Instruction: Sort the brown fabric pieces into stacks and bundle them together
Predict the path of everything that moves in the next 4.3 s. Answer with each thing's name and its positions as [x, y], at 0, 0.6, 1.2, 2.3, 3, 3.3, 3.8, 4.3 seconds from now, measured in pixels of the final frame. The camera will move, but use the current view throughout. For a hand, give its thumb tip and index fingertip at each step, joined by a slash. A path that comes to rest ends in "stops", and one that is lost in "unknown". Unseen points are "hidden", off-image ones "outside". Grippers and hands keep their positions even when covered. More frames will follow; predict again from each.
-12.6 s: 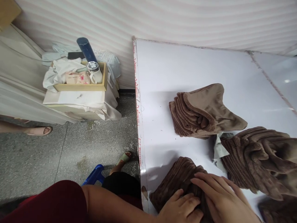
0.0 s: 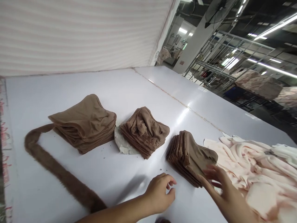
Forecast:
stack of brown fabric pieces: [191, 157] [190, 151] stops
left hand: [172, 192]/[177, 186] [173, 159]/[177, 153] [173, 160]/[178, 154] [173, 160]/[179, 152] [171, 161]/[177, 156] [170, 159]/[176, 155] [168, 158]/[172, 155] [167, 157]/[173, 157]
right hand: [194, 171]/[201, 164] [186, 159]/[189, 158] [184, 155]/[187, 157] [183, 151]/[190, 151] [183, 156]/[181, 152] [182, 155]/[181, 152] [179, 156]/[178, 153] [177, 157]/[177, 154]

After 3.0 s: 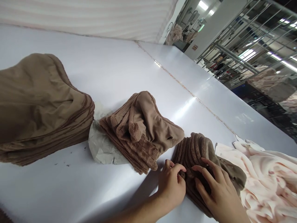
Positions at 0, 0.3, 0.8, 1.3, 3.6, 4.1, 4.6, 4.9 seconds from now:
stack of brown fabric pieces: [207, 172] [207, 172] [208, 171] [207, 171] [215, 175] [239, 216] hidden outside
left hand: [176, 179]/[186, 173] [176, 177]/[185, 171] [171, 174]/[177, 169] [170, 172]/[179, 172] [216, 170]/[186, 161] outside/[223, 203] unknown
right hand: [199, 177]/[194, 169] [196, 176]/[194, 169] [191, 175]/[189, 169] [187, 176]/[186, 169] [235, 175]/[218, 172] unknown

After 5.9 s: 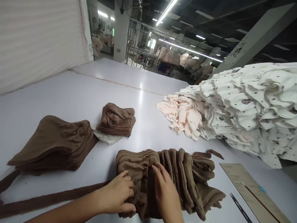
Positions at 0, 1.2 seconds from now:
stack of brown fabric pieces: [138, 181] [135, 169]
long pile of brown fabric pieces: [188, 180] [178, 171]
left hand: [137, 209]/[132, 200] [182, 170]/[174, 151]
right hand: [165, 179]/[159, 166] [183, 161]/[189, 153]

